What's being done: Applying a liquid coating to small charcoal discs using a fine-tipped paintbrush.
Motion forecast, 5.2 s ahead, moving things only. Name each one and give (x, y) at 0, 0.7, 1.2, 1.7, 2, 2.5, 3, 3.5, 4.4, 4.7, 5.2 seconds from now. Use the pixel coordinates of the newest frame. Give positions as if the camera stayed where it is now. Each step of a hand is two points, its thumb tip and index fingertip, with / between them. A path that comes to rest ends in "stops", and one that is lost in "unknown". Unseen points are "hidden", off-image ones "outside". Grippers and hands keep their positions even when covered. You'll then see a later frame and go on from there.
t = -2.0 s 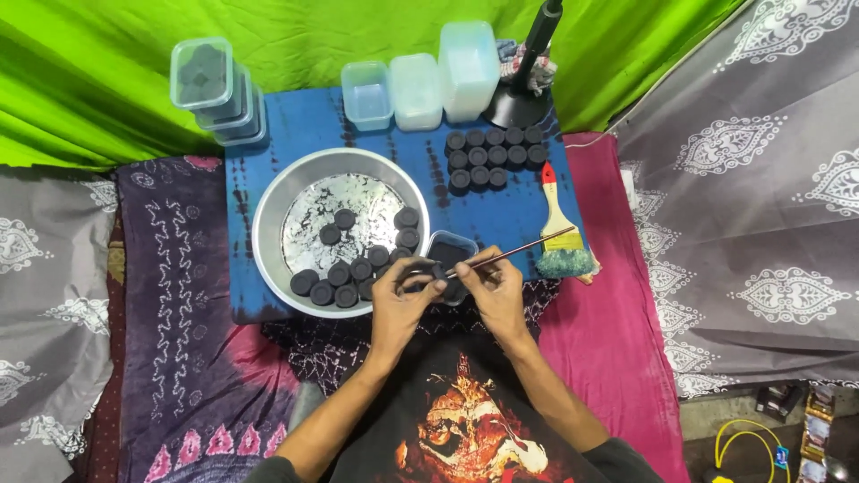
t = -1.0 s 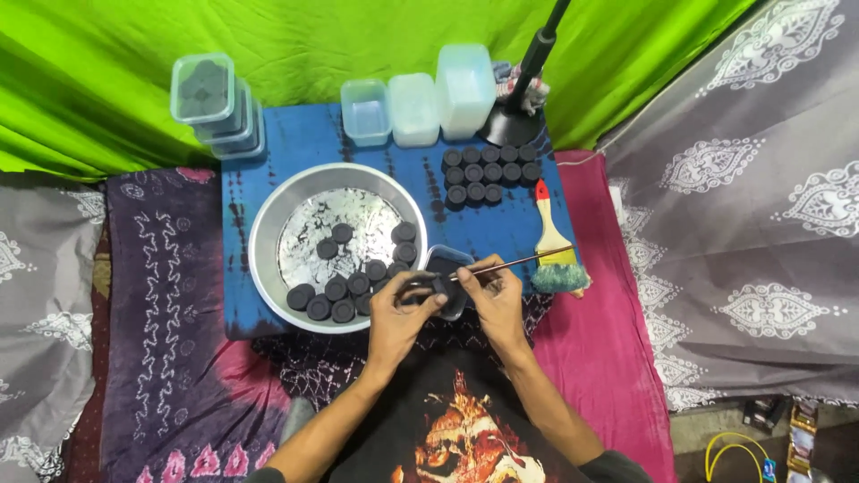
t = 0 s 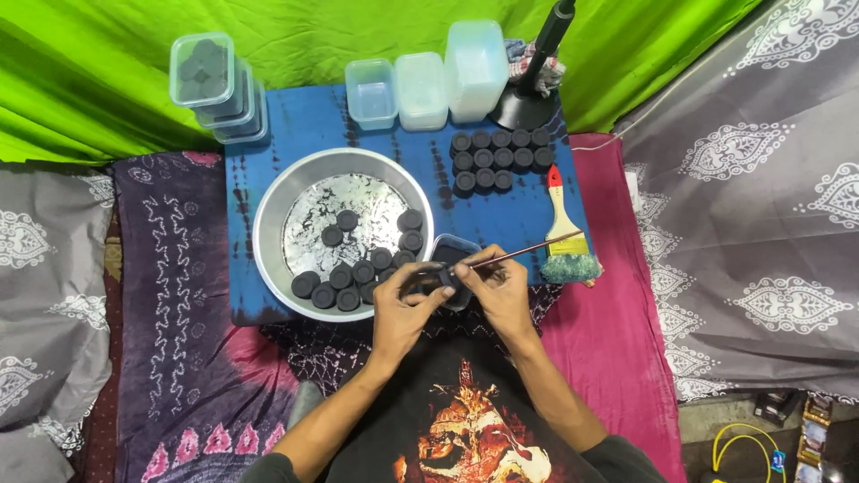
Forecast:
left hand: (452, 285)/(439, 259) (454, 289)/(444, 265) (449, 289)/(438, 266) (454, 291)/(438, 265) (453, 288)/(441, 268) (455, 288)/(443, 270) (449, 292)/(438, 269) (453, 289)/(444, 270) (449, 290)/(436, 271) (452, 293)/(437, 275) (454, 296)/(441, 277)

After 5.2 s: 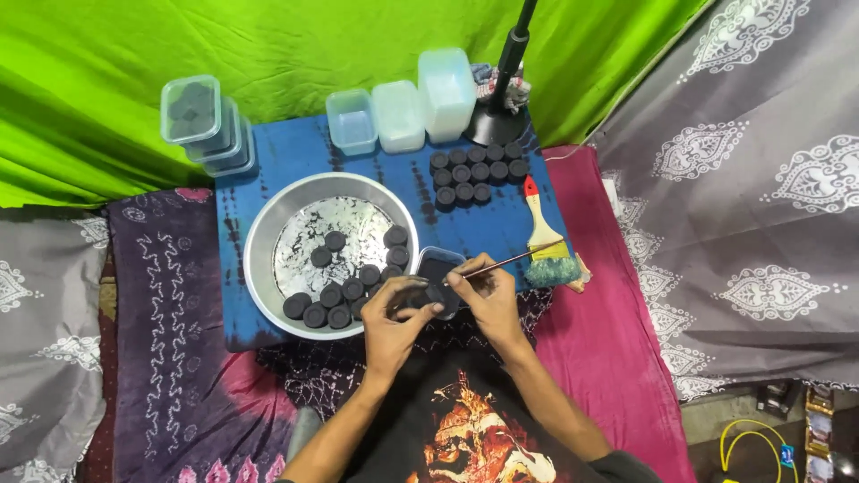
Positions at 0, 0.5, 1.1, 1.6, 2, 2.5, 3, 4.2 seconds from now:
left hand: (441, 304)/(427, 287) (434, 297)/(419, 280) (435, 293)/(419, 276) (429, 298)/(411, 285) (427, 297)/(408, 276) (428, 290)/(420, 275) (428, 290)/(421, 273) (432, 293)/(409, 271)
right hand: (449, 276)/(460, 279) (443, 267)/(453, 272) (447, 269)/(457, 275) (433, 284)/(446, 286) (432, 286)/(445, 288) (441, 279)/(452, 280) (443, 283)/(458, 285) (440, 274)/(450, 278)

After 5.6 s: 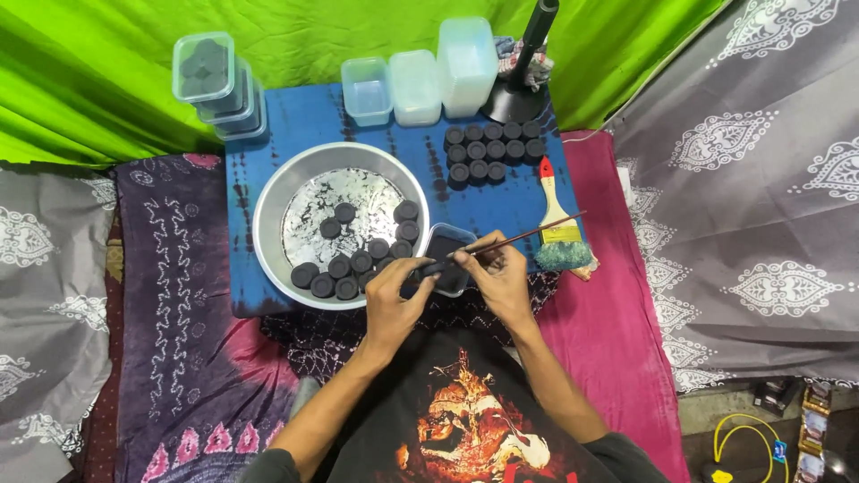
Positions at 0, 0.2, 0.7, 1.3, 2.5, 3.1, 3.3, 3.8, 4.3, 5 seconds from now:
thin dark red paintbrush: (517, 237) (510, 231) (513, 248) (517, 234) (517, 242) (519, 258) (521, 250) (522, 250) (525, 252) (521, 256)
right hand: (456, 252)/(467, 250) (448, 255)/(456, 251) (453, 251)/(461, 239) (448, 258)/(460, 253) (447, 256)/(465, 256) (446, 263)/(466, 267) (448, 258)/(467, 260) (452, 257)/(467, 262) stops

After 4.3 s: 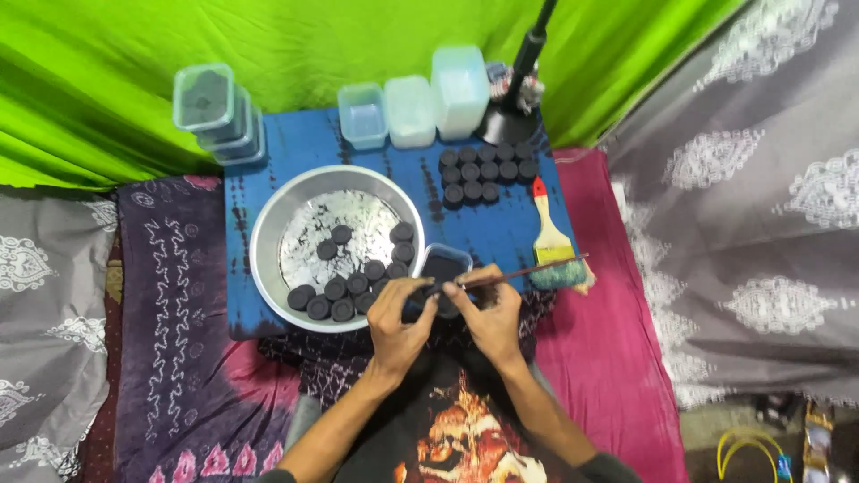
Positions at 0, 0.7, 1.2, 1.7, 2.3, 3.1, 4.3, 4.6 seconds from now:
right hand: (442, 284)/(459, 285) (441, 284)/(459, 288) (445, 280)/(465, 286) (443, 283)/(463, 286) (456, 271)/(470, 279) (445, 274)/(462, 280) stops

